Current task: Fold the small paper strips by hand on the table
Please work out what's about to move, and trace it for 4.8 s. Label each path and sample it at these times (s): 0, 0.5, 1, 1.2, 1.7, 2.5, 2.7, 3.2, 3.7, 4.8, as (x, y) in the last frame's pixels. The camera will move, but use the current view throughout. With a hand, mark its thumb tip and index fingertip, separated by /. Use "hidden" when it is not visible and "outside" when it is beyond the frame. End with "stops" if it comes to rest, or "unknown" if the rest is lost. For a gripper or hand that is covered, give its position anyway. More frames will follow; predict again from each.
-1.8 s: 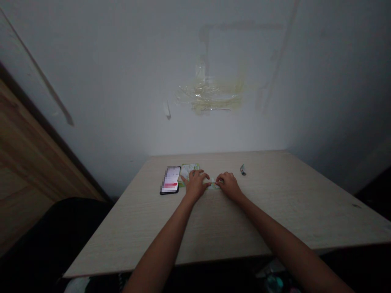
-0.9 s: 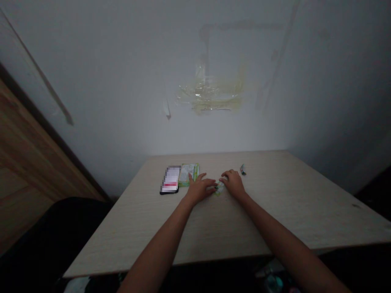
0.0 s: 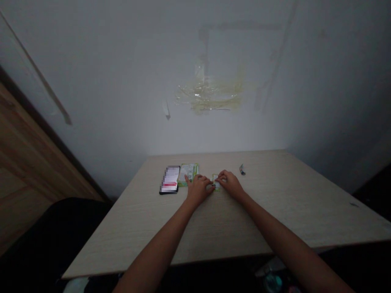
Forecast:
right hand: (217, 180)/(219, 178) (220, 178)/(218, 175) (219, 179)/(217, 177) (218, 180)/(218, 180) (217, 181)/(218, 179) (216, 187)/(216, 179) (216, 190)/(216, 179) (217, 185)/(216, 180) (217, 190)/(216, 180) (218, 182)/(217, 181)

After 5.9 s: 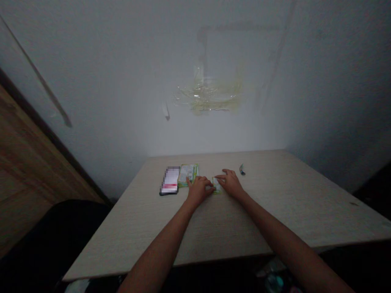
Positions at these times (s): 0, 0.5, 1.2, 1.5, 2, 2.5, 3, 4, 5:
right hand: (218, 179)/(216, 176) (217, 183)/(217, 178) (217, 189)/(217, 179) (217, 193)/(216, 179) (217, 192)/(216, 180) (219, 188)/(217, 187) (218, 182)/(217, 181) (219, 183)/(218, 177) (220, 181)/(221, 179)

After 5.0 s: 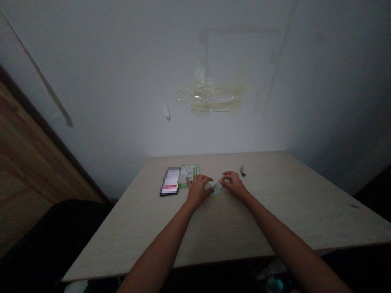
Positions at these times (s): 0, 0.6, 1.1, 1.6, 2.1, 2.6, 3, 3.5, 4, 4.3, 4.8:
small green and white paper strip: (217, 188) (217, 181) (219, 176) (215, 180) (217, 186) stops
left hand: (212, 188)/(213, 182) (209, 184)/(207, 174) (208, 182)/(207, 174) (210, 185)/(212, 182) (213, 189)/(214, 184) stops

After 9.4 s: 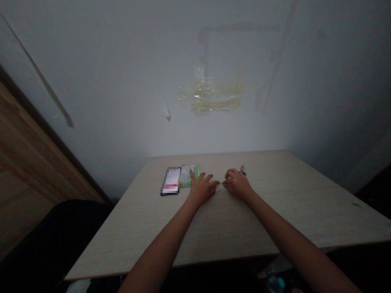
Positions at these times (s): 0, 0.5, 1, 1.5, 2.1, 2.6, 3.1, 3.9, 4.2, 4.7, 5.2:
left hand: (216, 187)/(220, 183) (216, 187)/(220, 184) (215, 184)/(216, 178) (211, 183)/(208, 181) (212, 182)/(210, 180) (212, 182)/(211, 180) (212, 183)/(211, 179) (211, 182)/(212, 182) stops
right hand: (225, 185)/(224, 185) (225, 185)/(225, 185) (221, 187)/(216, 185) (223, 184)/(221, 182) (220, 186)/(215, 183) stops

